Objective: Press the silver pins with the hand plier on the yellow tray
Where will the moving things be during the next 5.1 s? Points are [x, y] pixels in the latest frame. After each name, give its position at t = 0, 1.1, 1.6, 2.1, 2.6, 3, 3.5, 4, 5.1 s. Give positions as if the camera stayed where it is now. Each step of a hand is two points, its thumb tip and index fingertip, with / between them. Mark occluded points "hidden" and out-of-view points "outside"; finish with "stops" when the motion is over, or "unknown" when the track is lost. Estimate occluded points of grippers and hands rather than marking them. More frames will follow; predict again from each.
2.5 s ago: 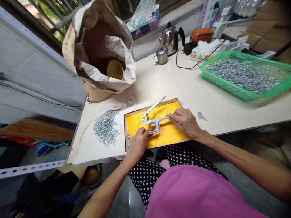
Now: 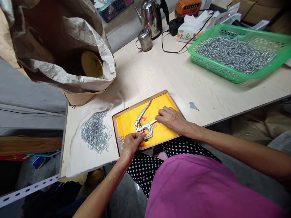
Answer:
silver hand plier: [147, 125] [148, 127] [148, 128] [154, 122] [152, 122] [146, 129] [148, 125] stops
left hand: [147, 133]/[144, 139] [148, 136]/[145, 142] [148, 136]/[145, 142] [156, 128]/[152, 115] [154, 127]/[151, 119] [142, 135]/[138, 143] [134, 142]/[136, 143] [105, 130]/[105, 134] [146, 131]/[142, 135]
right hand: [158, 119]/[158, 120] [149, 112]/[150, 111] [159, 128]/[154, 113] [158, 126]/[155, 116] [157, 127]/[153, 118] [156, 130]/[153, 126] [158, 123]/[155, 124] [155, 123]/[154, 123] [154, 123]/[155, 122]

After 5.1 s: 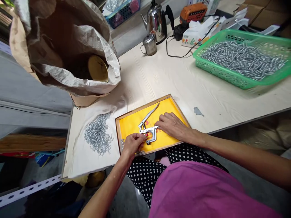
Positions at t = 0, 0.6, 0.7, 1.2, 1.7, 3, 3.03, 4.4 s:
silver hand plier: [151, 128] [150, 128] [150, 128] [150, 130] [152, 129] [157, 126] [157, 125] [148, 130]
left hand: [149, 135]/[145, 139] [152, 136]/[147, 141] [153, 136]/[147, 141] [154, 139]/[148, 141] [154, 139]/[148, 142] [159, 132]/[156, 119] [160, 131]/[157, 118] [146, 140]/[144, 144]
right hand: [157, 127]/[158, 126] [157, 127]/[158, 126] [157, 127]/[158, 126] [156, 126]/[156, 126] [149, 113]/[150, 114] [161, 131]/[160, 121] [160, 131]/[159, 121] [158, 126]/[158, 127]

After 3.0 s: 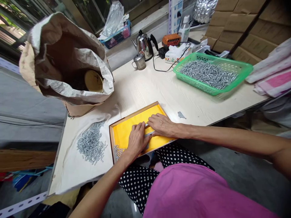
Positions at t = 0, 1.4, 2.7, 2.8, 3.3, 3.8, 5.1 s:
silver hand plier: [147, 130] [140, 134] stops
left hand: [150, 135]/[147, 123] [138, 144]/[136, 148] [140, 140]/[138, 145] [141, 140]/[138, 146] [141, 140]/[137, 146] [141, 141]/[139, 146] [142, 144]/[140, 148]
right hand: [150, 134]/[149, 125] [148, 131]/[149, 131] [148, 130]/[148, 130] [148, 130]/[147, 130] [149, 129]/[148, 130] [148, 129]/[148, 130] [149, 133]/[140, 119]

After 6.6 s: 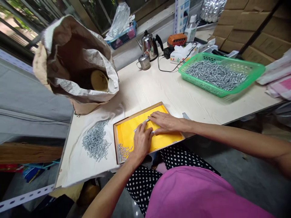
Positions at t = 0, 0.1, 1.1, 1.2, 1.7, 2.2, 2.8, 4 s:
silver hand plier: [148, 127] [148, 128] [146, 134] [146, 134] [145, 134] [147, 134] stops
left hand: [152, 132]/[152, 128] [152, 134]/[154, 132] [110, 144]/[112, 144] [110, 144]/[112, 144] [144, 143]/[146, 144] [140, 141]/[140, 144] [147, 140]/[144, 146] [144, 140]/[143, 143]
right hand: [153, 131]/[150, 122] [154, 125]/[151, 120] [149, 117]/[150, 117] [149, 118]/[150, 118] [153, 133]/[154, 131] [159, 130]/[161, 133] [160, 130]/[161, 133] [157, 133]/[155, 123]

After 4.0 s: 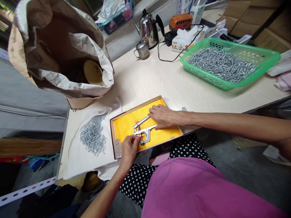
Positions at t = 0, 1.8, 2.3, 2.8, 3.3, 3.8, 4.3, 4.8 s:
silver hand plier: [145, 128] hidden hidden [146, 134] [144, 133] [138, 136] [131, 135] [131, 135]
small silver pin: hidden hidden hidden hidden hidden [96, 136] [99, 142] [99, 148]

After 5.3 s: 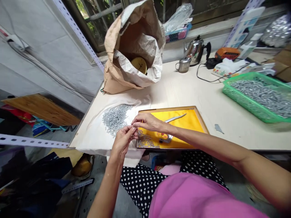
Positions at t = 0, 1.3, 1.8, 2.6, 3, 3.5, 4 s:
silver hand plier: [169, 129] [172, 129] [174, 131] [173, 130] [179, 126] [179, 125] [172, 130]
small silver pin: [134, 126] [169, 134] [172, 136] [170, 134] stops
left hand: [139, 127]/[136, 128] [174, 133]/[165, 139] [178, 137]/[169, 140] [173, 134]/[167, 137] [184, 129]/[183, 120] [181, 127]/[180, 122] [169, 135]/[165, 139]
right hand: [134, 124]/[133, 126] [186, 128]/[183, 132] [187, 133]/[184, 123] [187, 130]/[186, 122] [186, 131]/[186, 122] [186, 132]/[186, 122] [187, 133]/[186, 135]

